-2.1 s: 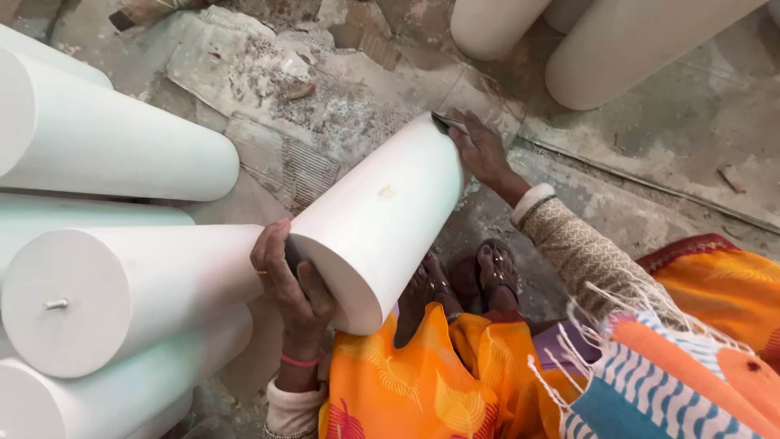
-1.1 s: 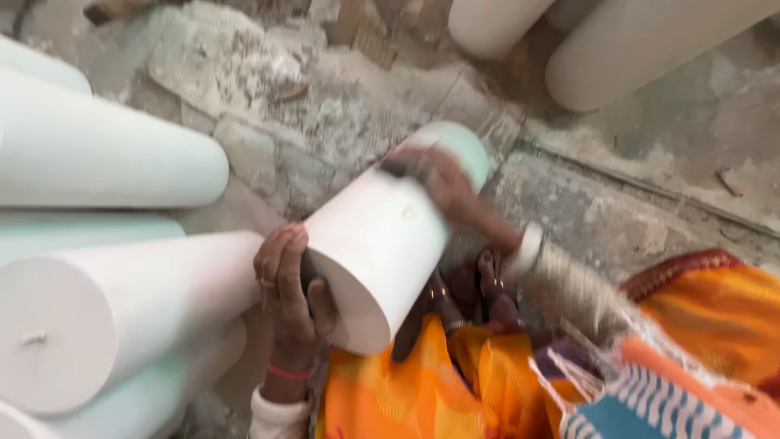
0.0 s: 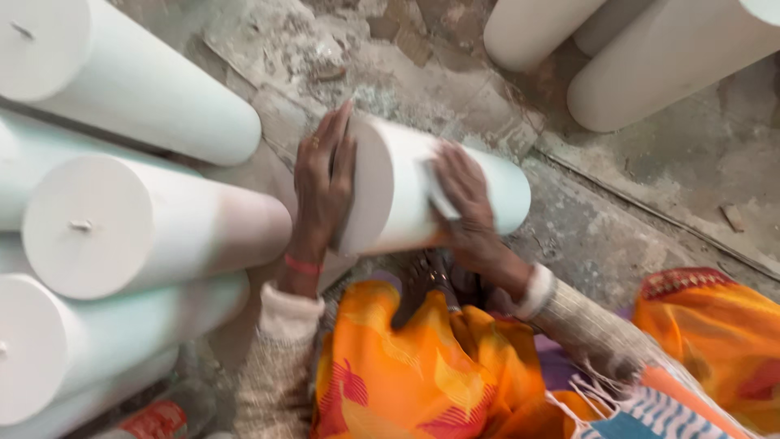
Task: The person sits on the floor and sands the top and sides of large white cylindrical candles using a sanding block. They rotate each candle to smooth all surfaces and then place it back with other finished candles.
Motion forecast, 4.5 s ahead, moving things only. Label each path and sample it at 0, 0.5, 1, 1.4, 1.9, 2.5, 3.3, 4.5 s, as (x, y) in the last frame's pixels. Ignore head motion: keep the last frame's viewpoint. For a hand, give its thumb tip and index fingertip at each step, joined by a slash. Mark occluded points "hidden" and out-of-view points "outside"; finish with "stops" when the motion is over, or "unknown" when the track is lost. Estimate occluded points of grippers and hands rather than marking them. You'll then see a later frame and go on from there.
large white cylindrical candle: (420, 189) (433, 138) (430, 128) (422, 131) (421, 137) (416, 134) (423, 135) (419, 144)
grey sandpaper sheet: (441, 195) (446, 190) (436, 164) (448, 151) (439, 137) (472, 180) (472, 177) (467, 142)
left hand: (352, 135)/(348, 100) (404, 57)/(411, 32) (424, 44)/(430, 16) (412, 50)/(420, 26) (416, 54)/(427, 31) (426, 62)/(438, 35) (434, 69)/(449, 40) (389, 73)/(397, 45)
right hand: (451, 196)/(453, 155) (454, 188)/(450, 153) (451, 180)/(452, 147) (465, 168)/(459, 125) (468, 161)/(458, 118) (473, 166)/(464, 123) (475, 163)/(470, 123) (486, 150)/(466, 139)

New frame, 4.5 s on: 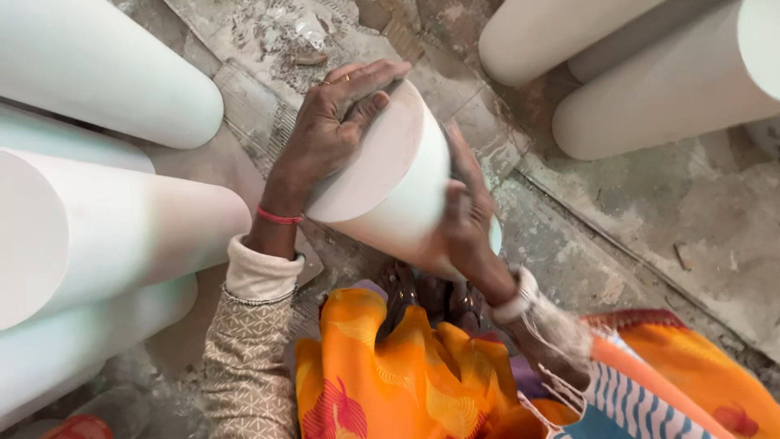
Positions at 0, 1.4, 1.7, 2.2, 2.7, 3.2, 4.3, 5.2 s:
large white cylindrical candle: (400, 183) (365, 262) (369, 268) (366, 265) (391, 236) (410, 234) (407, 190) (399, 185)
grey sandpaper sheet: (448, 180) (357, 231) (432, 210) (482, 190) (466, 175) (425, 206) (401, 218) (383, 235)
left hand: (374, 103)/(387, 72) (258, 248)/(248, 213) (254, 249)/(253, 215) (272, 240)/(260, 206) (305, 215)/(291, 176) (347, 192)/(328, 152) (318, 130)/(319, 97) (308, 117)/(314, 85)
right hand: (468, 195)/(448, 175) (397, 243)/(386, 212) (437, 239)/(427, 212) (485, 202)/(485, 184) (478, 192)/(480, 175) (428, 212)/(410, 167) (400, 240)/(404, 192) (395, 233)/(391, 187)

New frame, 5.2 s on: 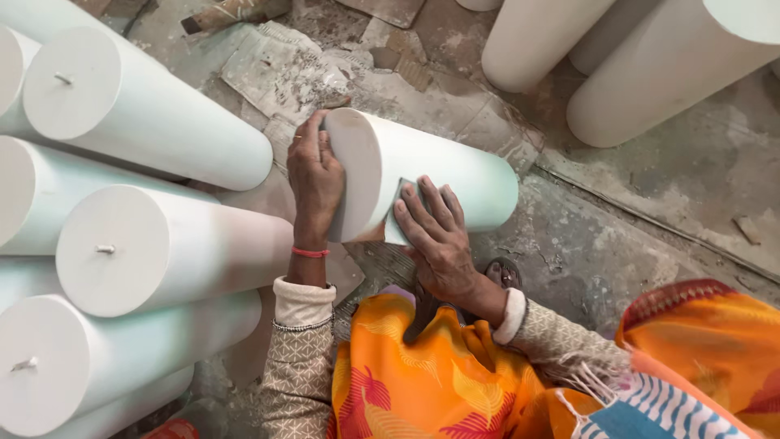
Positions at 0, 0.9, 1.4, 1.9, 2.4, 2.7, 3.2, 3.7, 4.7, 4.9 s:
large white cylindrical candle: (414, 180) (421, 169) (426, 163) (426, 171) (409, 173) (418, 177) (413, 184) (407, 190) (396, 196) (414, 188)
grey sandpaper sheet: (400, 217) (411, 122) (430, 86) (412, 91) (472, 146) (425, 147) (488, 169) (468, 166) (438, 141) (370, 156)
left hand: (330, 134)/(332, 109) (343, 117)/(343, 75) (357, 107)/(355, 62) (356, 119)/(355, 72) (344, 140)/(339, 92) (335, 151)/(321, 107) (352, 166)/(329, 126) (371, 171)/(338, 133) (307, 180)/(300, 134) (307, 172)/(311, 129)
right hand: (411, 216)/(399, 173) (417, 157)/(409, 113) (433, 134)/(422, 93) (419, 110)/(396, 107) (475, 147)/(464, 129) (453, 159)/(443, 132) (482, 162)/(469, 160) (458, 162)/(449, 148) (441, 143)/(431, 124) (411, 187)/(399, 143)

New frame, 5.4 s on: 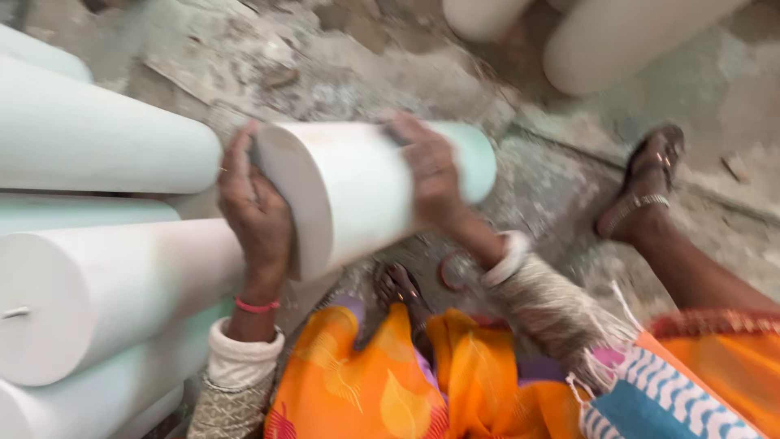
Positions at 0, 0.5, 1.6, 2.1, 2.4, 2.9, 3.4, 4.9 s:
large white cylindrical candle: (372, 193) (341, 208) (370, 208) (366, 216) (376, 211) (367, 224) (397, 246) (393, 207)
grey sandpaper sheet: (396, 132) (461, 129) (405, 144) (481, 117) (392, 160) (444, 134) (509, 194) (358, 194)
left hand: (247, 176)/(243, 131) (229, 214)/(221, 180) (259, 211)/(252, 171) (260, 221)/(249, 178) (263, 219)/(254, 176) (267, 214)/(259, 166) (335, 220)/(315, 165) (277, 228)/(239, 161)
right hand: (375, 181)/(373, 146) (448, 136)/(444, 115) (419, 169)/(402, 153) (517, 99)/(505, 120) (408, 189)/(388, 155) (426, 143)/(418, 145) (445, 135)/(428, 145) (408, 226)/(392, 176)

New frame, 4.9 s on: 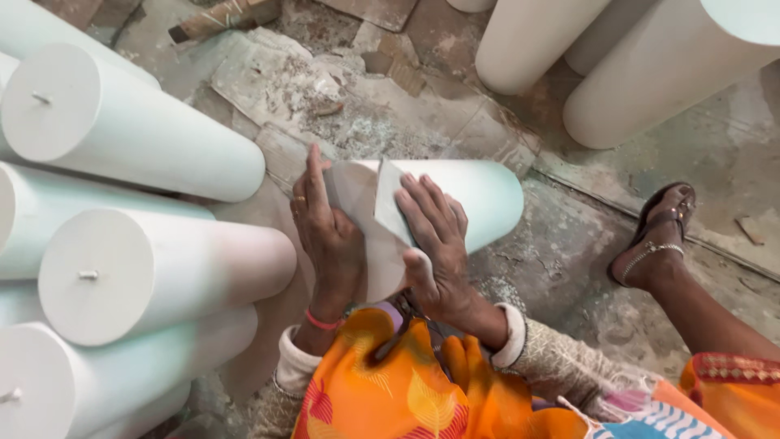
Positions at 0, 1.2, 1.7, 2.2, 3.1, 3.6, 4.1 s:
large white cylindrical candle: (420, 219) (394, 211) (375, 220) (387, 216) (400, 207) (392, 200) (388, 200)
grey sandpaper sheet: (392, 205) (350, 210) (487, 173) (488, 165) (383, 214) (379, 210) (432, 167)
left hand: (319, 227)/(301, 166) (280, 227)/(271, 193) (283, 233)/(268, 191) (284, 212)/(273, 189) (305, 214)/(278, 187) (296, 207)/(273, 191) (300, 209)/(278, 187)
right hand: (433, 236)/(423, 194) (384, 238)/(381, 192) (469, 195)/(479, 144) (502, 185)/(486, 160) (409, 247)/(394, 195) (388, 259)/(386, 194) (435, 197)/(432, 154)

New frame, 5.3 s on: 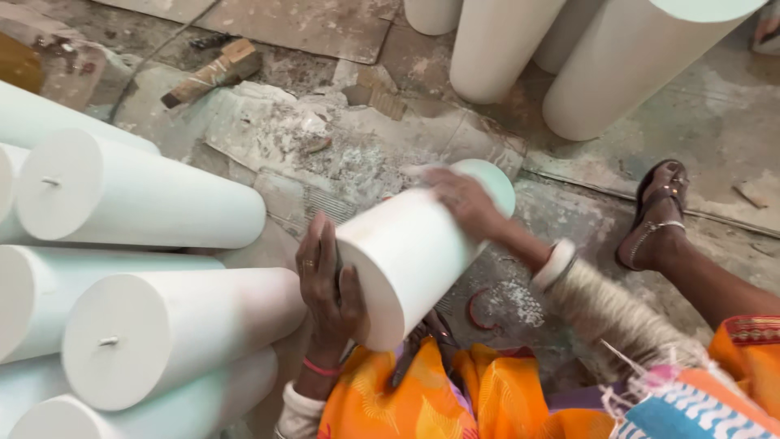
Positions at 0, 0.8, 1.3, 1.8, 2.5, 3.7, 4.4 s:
large white cylindrical candle: (414, 250) (426, 251) (421, 277) (423, 286) (422, 296) (390, 239) (372, 241)
grey sandpaper sheet: (436, 183) (352, 203) (407, 210) (481, 203) (530, 218) (372, 251) (409, 189)
left hand: (351, 257)/(323, 213) (337, 249)/(303, 218) (347, 252)/(308, 219) (364, 248)/(313, 213) (341, 259)/(319, 234) (302, 257)/(282, 238) (290, 254)/(272, 237)
right hand: (430, 217)/(416, 181) (409, 218)/(387, 199) (433, 211)/(419, 207) (462, 211)/(460, 211) (515, 197)/(493, 193) (415, 274)/(393, 229) (420, 224)/(400, 195)

